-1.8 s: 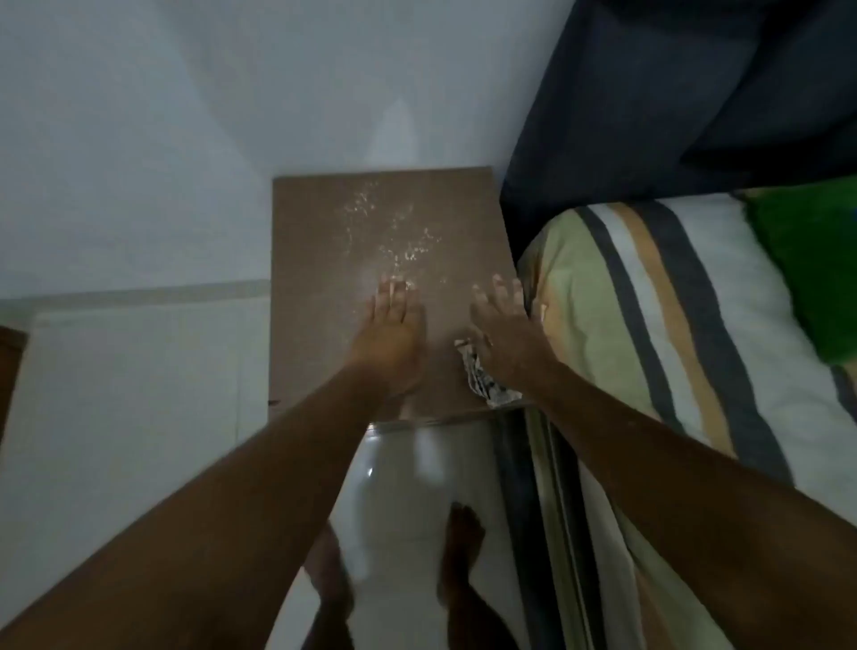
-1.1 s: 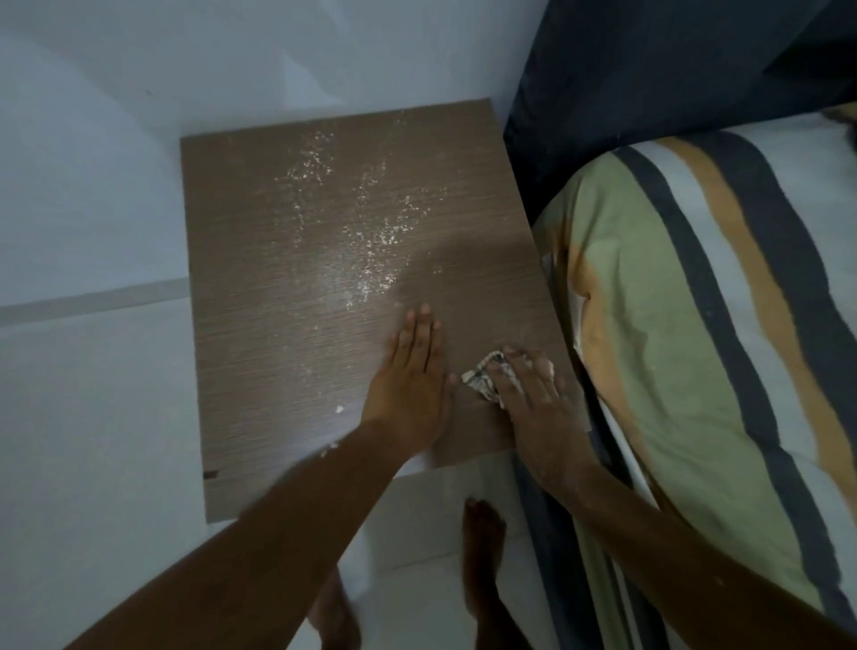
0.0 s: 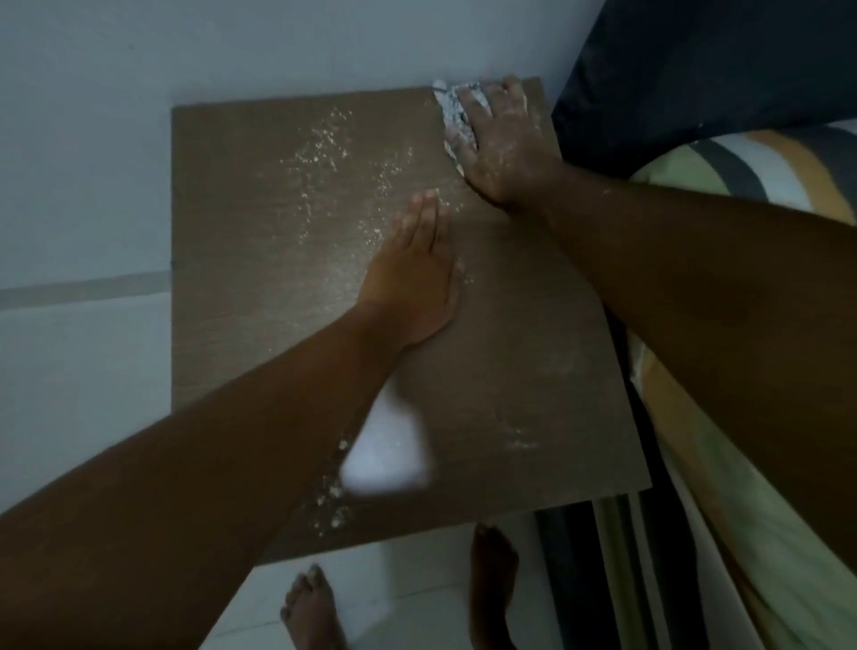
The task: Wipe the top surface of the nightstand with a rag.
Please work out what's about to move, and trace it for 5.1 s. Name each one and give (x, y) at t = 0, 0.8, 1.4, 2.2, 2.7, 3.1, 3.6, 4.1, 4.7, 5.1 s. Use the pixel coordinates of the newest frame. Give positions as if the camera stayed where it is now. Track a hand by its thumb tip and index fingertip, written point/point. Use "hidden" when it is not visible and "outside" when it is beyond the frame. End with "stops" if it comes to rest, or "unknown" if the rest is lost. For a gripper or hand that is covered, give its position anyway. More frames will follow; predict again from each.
white checkered rag: (466, 114) (533, 398) (544, 580) (444, 97) (443, 185) (476, 327) (513, 483) (443, 480) (371, 101) (364, 136)
left hand: (456, 256)/(435, 205) (459, 255)/(438, 203) (455, 254)/(432, 200) (382, 215)/(360, 165) (378, 219)/(362, 168) (376, 216)/(360, 167) (377, 217)/(360, 167) (341, 204)/(325, 153) (305, 202)/(286, 157) (303, 205)/(287, 159)
right hand: (455, 131)/(469, 94) (529, 431)/(531, 370) (561, 584)/(531, 530) (414, 107)/(428, 80) (410, 205)/(395, 171) (442, 348)/(426, 309) (494, 506)/(464, 455) (453, 515)/(423, 456) (364, 102)/(379, 88) (350, 148)/(341, 118)

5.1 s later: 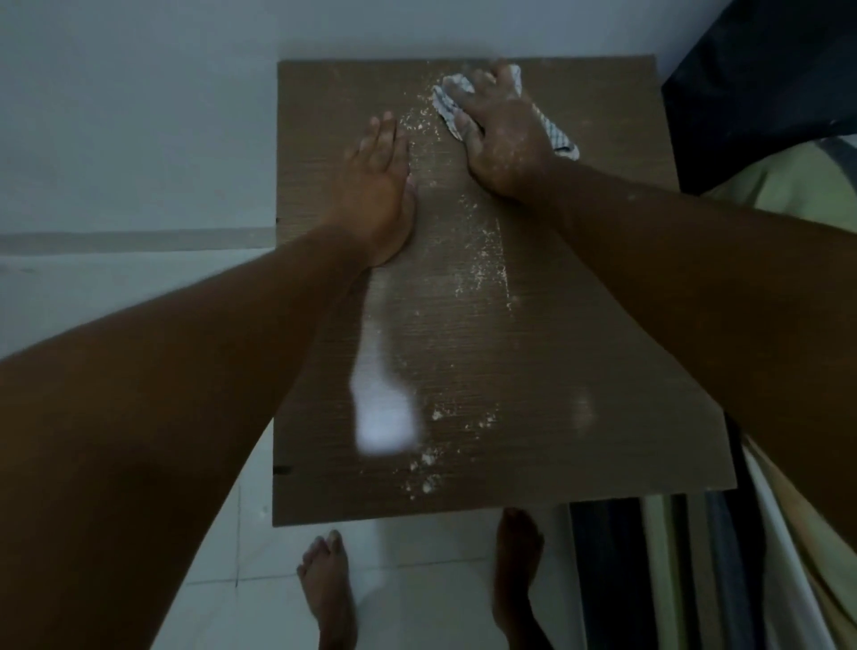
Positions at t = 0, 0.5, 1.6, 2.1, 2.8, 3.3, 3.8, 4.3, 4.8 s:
white checkered rag: (493, 107) (499, 247) (474, 552) (461, 80) (418, 83) (424, 128) (433, 292) (439, 474) (401, 520)
left hand: (411, 174)/(397, 125) (413, 176)/(399, 126) (386, 166)/(370, 116) (362, 152)/(345, 106) (345, 149)/(330, 106) (344, 159)/(331, 111) (342, 157)/(328, 110) (344, 155)/(330, 109) (343, 149)/(328, 99)
right hand: (462, 118)/(453, 86) (467, 265)/(450, 229) (507, 571)/(470, 513) (502, 62)/(503, 10) (405, 82)/(394, 42) (390, 148)/(385, 106) (388, 344)/(388, 289) (425, 516)/(389, 491) (399, 564)/(362, 536)

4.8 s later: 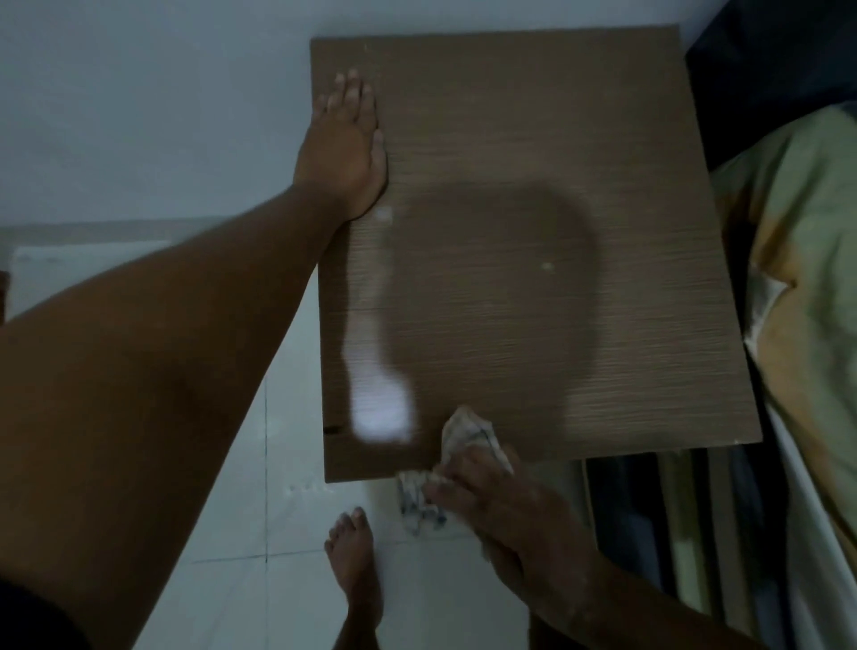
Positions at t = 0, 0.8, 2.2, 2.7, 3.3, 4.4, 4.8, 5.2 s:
white checkered rag: (455, 466) (392, 52) (403, 304) (398, 465) (379, 245) (372, 167) (363, 309) (371, 455)
left hand: (377, 127)/(360, 79) (328, 130)/(309, 90) (330, 139)/(323, 110) (333, 129)/(332, 109) (312, 132)/(297, 102) (299, 154)/(322, 152) (303, 157)/(329, 159) (305, 154)/(326, 158)
right hand: (458, 504)/(419, 482) (355, 61)/(352, 44) (368, 347)/(344, 312) (384, 528)/(335, 516) (385, 262)/(361, 227) (353, 202)/(338, 173) (345, 354)/(315, 318) (367, 518)/(321, 504)

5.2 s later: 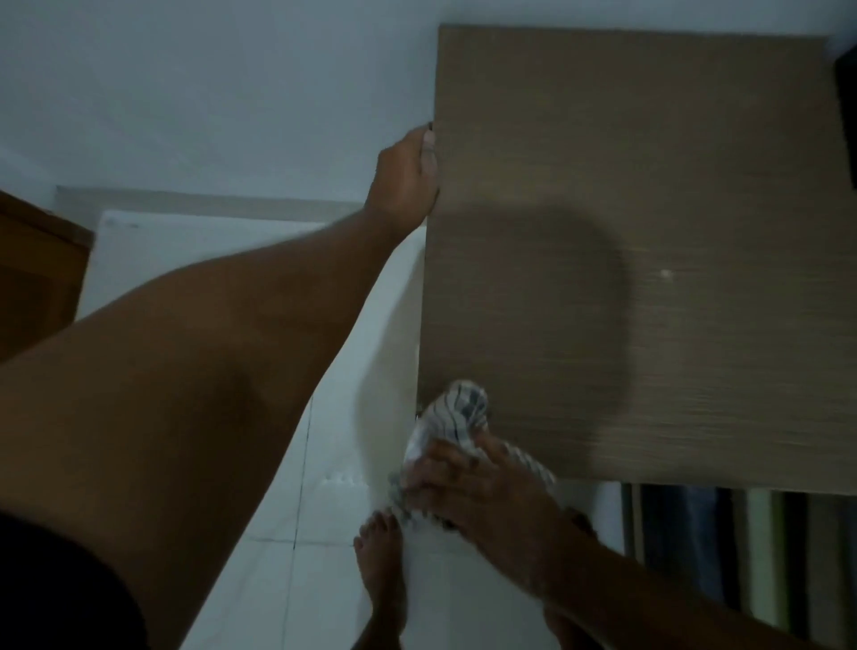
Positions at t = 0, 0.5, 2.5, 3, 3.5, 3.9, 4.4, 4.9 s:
white checkered rag: (455, 445) (528, 465) (661, 458) (626, 282) (529, 49) (511, 92) (513, 240) (500, 388)
left hand: (426, 130)/(440, 139) (423, 99)/(419, 94) (630, 134)/(619, 104) (449, 84)/(432, 59) (438, 115)/(433, 107) (434, 113)/(448, 121) (427, 121)/(444, 141) (428, 123)/(446, 149)
right hand: (445, 510)/(402, 487) (519, 454)/(517, 411) (646, 514)/(611, 477) (625, 310)/(630, 244) (504, 63)/(499, 25) (485, 113)/(462, 80) (489, 270)/(458, 234) (470, 449)/(439, 395)

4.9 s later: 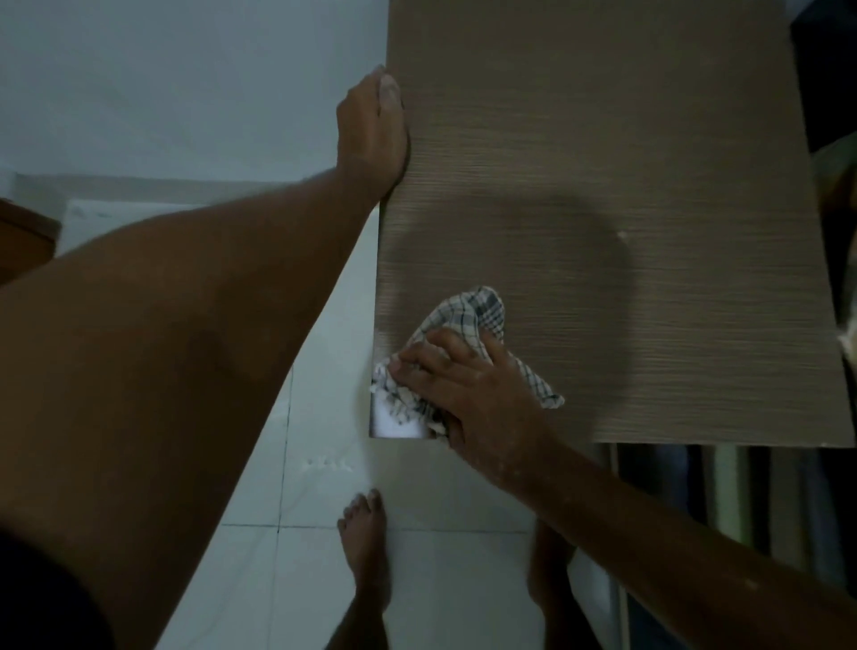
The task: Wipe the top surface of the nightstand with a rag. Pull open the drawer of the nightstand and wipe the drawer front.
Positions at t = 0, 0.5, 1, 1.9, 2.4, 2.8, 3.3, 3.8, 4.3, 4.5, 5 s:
white checkered rag: (458, 354) (467, 439) (535, 515) (588, 534) (452, 496) (567, 488) (734, 488) (718, 503) (460, 480) (484, 482) (653, 482)
brown wooden drawer: hidden hidden (595, 494) (557, 546) (551, 538) (543, 546) (547, 546) (540, 544) (552, 537) (559, 539) (563, 533)
left hand: (378, 84)/(400, 114) (359, 163)/(385, 161) (342, 439)/(348, 416) (393, 474)/(388, 472) (389, 470)/(373, 461) (400, 484)/(381, 459) (397, 498)/(375, 454) (398, 482)/(377, 466) (394, 472)/(377, 459) (412, 481)/(390, 461) (411, 465)/(395, 452)
right hand: (429, 416)/(395, 363) (451, 515)/(419, 457) (531, 535)/(519, 502) (584, 536)/(597, 519) (426, 518)/(411, 473) (540, 493)/(541, 463) (729, 493)/(732, 477) (751, 538)/(755, 504) (426, 485)/(416, 459) (456, 489)/(451, 457) (624, 466)/(627, 460)

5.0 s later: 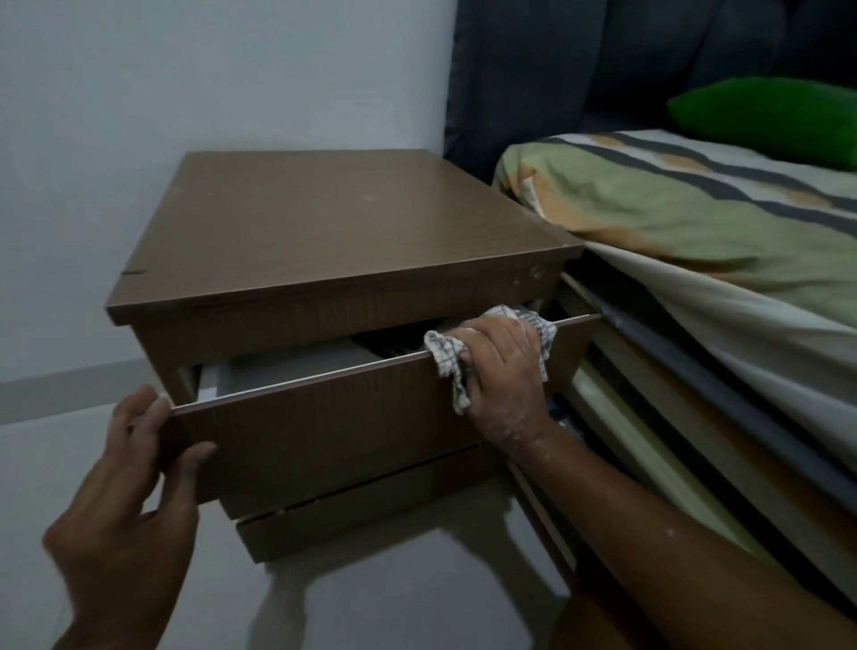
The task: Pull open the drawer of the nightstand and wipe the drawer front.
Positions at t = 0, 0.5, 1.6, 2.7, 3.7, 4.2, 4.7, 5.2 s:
white checkered rag: (487, 348) (559, 332) (348, 350) (452, 345) (298, 400) (435, 361) (520, 342) (448, 362)
brown wooden drawer: (408, 409) (405, 402) (371, 379) (378, 397) stops
left hand: (200, 444)/(161, 392) (191, 444)/(145, 399) (174, 409)/(134, 366) (200, 426)/(152, 374) (197, 425)/(155, 376) (197, 423)/(144, 374) (190, 429)/(136, 384) (217, 481)/(203, 454)
right hand: (459, 353)/(451, 334) (556, 319)/(556, 319) (370, 337)/(350, 316) (415, 353)/(421, 316) (281, 426)/(278, 375) (388, 381)/(410, 327) (487, 360)/(531, 310) (440, 378)/(471, 334)

